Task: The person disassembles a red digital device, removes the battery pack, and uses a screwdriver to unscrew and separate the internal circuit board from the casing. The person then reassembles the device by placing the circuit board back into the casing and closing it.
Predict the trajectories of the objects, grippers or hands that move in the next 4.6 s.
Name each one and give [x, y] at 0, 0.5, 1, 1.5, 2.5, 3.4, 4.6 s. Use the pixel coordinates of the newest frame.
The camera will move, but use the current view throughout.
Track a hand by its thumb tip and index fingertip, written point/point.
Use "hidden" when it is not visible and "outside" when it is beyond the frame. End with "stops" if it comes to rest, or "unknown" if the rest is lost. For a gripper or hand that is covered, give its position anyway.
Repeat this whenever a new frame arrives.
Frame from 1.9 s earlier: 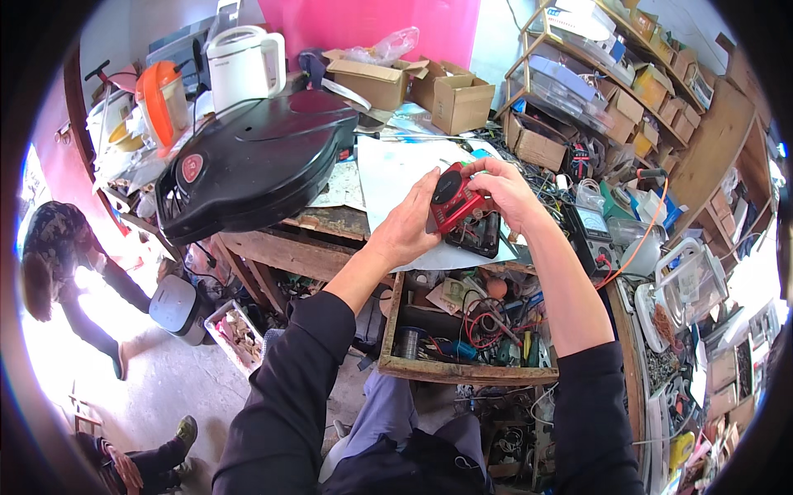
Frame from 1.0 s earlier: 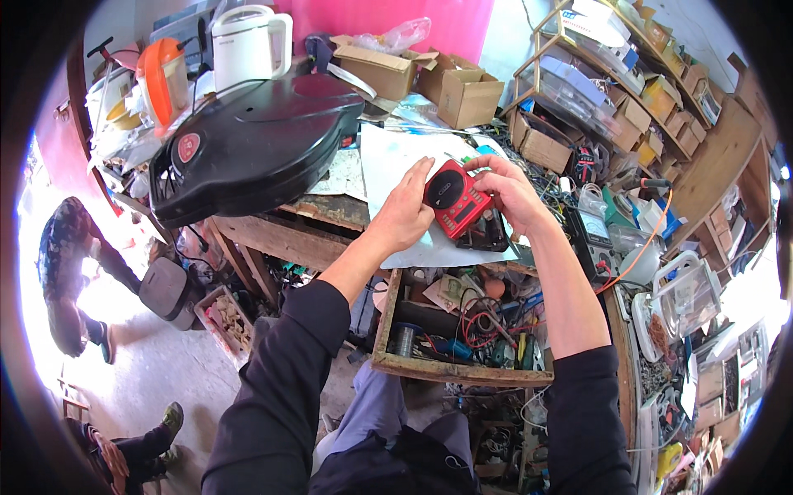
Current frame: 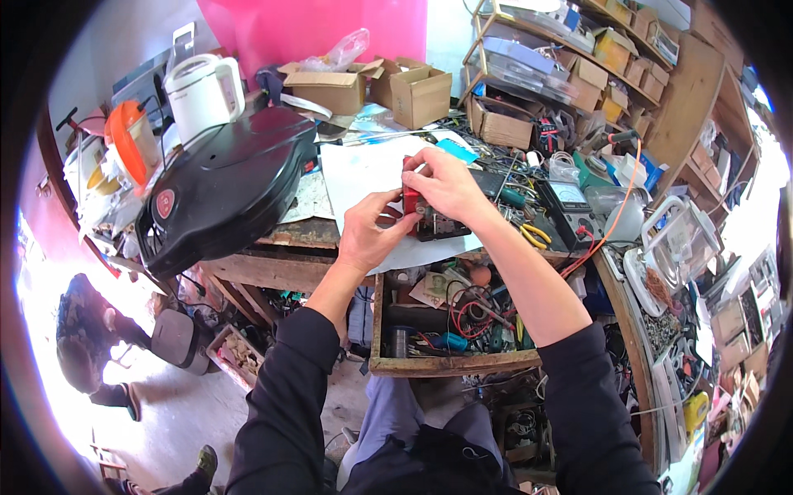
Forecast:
red radio front casing: [410, 196] [410, 176] [405, 177] [404, 179] [402, 171] [391, 182] [409, 181]
black radio back cover: [441, 224] [441, 224] [441, 224] [441, 224] [441, 224] [441, 224] [420, 224]
green circuit board: hidden [403, 200] [389, 196] stops
left hand: [416, 218]/[403, 190] [399, 210]/[396, 194] [384, 200]/[377, 175] [383, 199]/[375, 172] [378, 196]/[379, 164] [381, 199]/[384, 168] [381, 200]/[383, 170]
right hand: [405, 176]/[410, 169] [442, 185]/[438, 174] [494, 210]/[492, 202] [509, 222]/[506, 211] [412, 182]/[405, 173] [399, 178]/[399, 174] [427, 247]/[433, 248]

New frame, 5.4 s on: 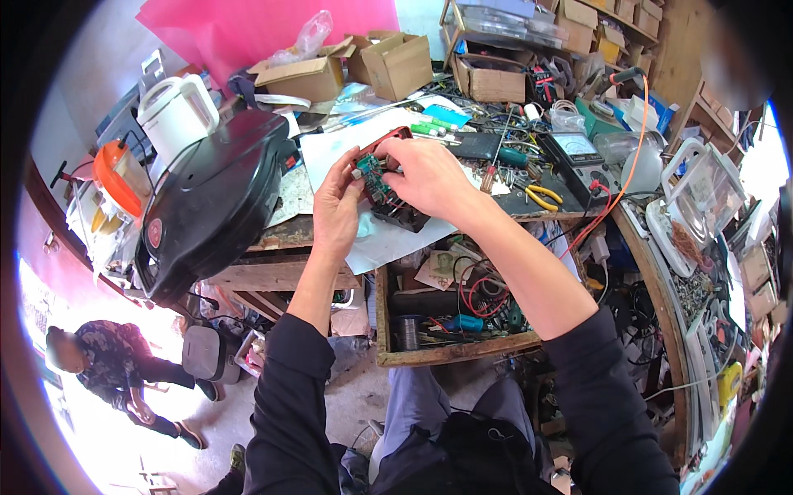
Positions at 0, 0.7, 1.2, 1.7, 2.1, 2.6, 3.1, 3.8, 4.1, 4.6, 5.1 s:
red radio front casing: [385, 148] [390, 144] [390, 142] [390, 143] [390, 140] [387, 155] [387, 158] [403, 200] [408, 197] [402, 199] [393, 202]
black radio back cover: [404, 213] [404, 213] [404, 213] [404, 213] [404, 213] [412, 203] [410, 182] [409, 155] [410, 156] [410, 168] [406, 168]
green circuit board: [374, 176] [367, 168] [369, 167] [368, 168] [369, 167] [372, 179] [368, 173] [382, 191] [381, 191] [383, 193] [387, 195]
left hand: [360, 181]/[357, 148] [357, 182]/[355, 150] [362, 181]/[360, 152] [361, 181]/[359, 154] [364, 181]/[361, 152] [358, 179]/[356, 149] [358, 181]/[357, 150] [362, 184]/[368, 154] stops
right hand: [388, 176]/[382, 157] [373, 189]/[379, 154] [375, 191]/[380, 155] [375, 190]/[380, 153] [376, 190]/[378, 154] [435, 196]/[422, 184] [428, 186]/[416, 168] [417, 135]/[411, 139] [420, 135]/[416, 134] [425, 141]/[436, 137] [414, 200]/[398, 142]

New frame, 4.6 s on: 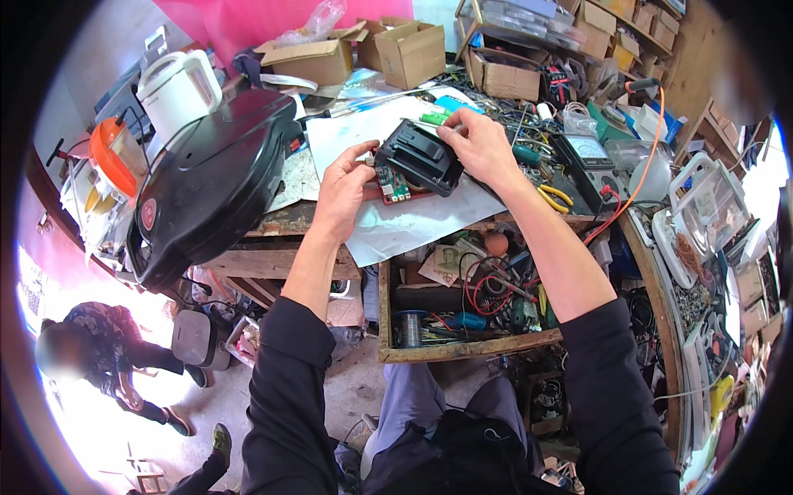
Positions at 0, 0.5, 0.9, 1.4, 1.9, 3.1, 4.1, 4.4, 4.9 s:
red radio front casing: [411, 189] [402, 191] [404, 189] [399, 190] [384, 183] [397, 176] [397, 175] [400, 175] [402, 179]
black radio back cover: [421, 157] [419, 158] [422, 150] [414, 150] [418, 153] [433, 153] [431, 152] [433, 149] [438, 153]
green circuit board: [393, 182] [397, 184] [395, 177] [395, 180] [400, 177] [412, 179] stops
left hand: [371, 171]/[381, 144] [375, 168]/[382, 143] [374, 166]/[379, 146] [377, 168]/[380, 146] [412, 201]/[379, 143] [422, 212]/[378, 142] [421, 210]/[383, 149] stops
right hand: [440, 131]/[450, 128] [426, 191]/[414, 129] [426, 180]/[423, 129] [422, 182]/[418, 175] [419, 187]/[425, 175] [417, 196]/[438, 185] [416, 195]/[437, 186] [418, 199]/[439, 187] [419, 206]/[439, 188]

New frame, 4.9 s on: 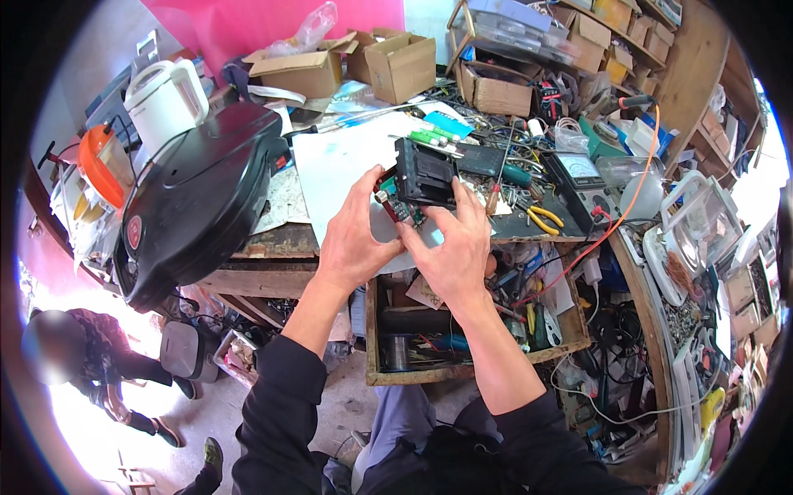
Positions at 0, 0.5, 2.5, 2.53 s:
left hand: [403, 231]/[377, 167] [403, 234]/[377, 169] [415, 225]/[360, 156] [415, 224]/[360, 156]
right hand: [406, 228]/[427, 210] [404, 226]/[425, 212] [417, 205]/[430, 194] [418, 205]/[431, 193]

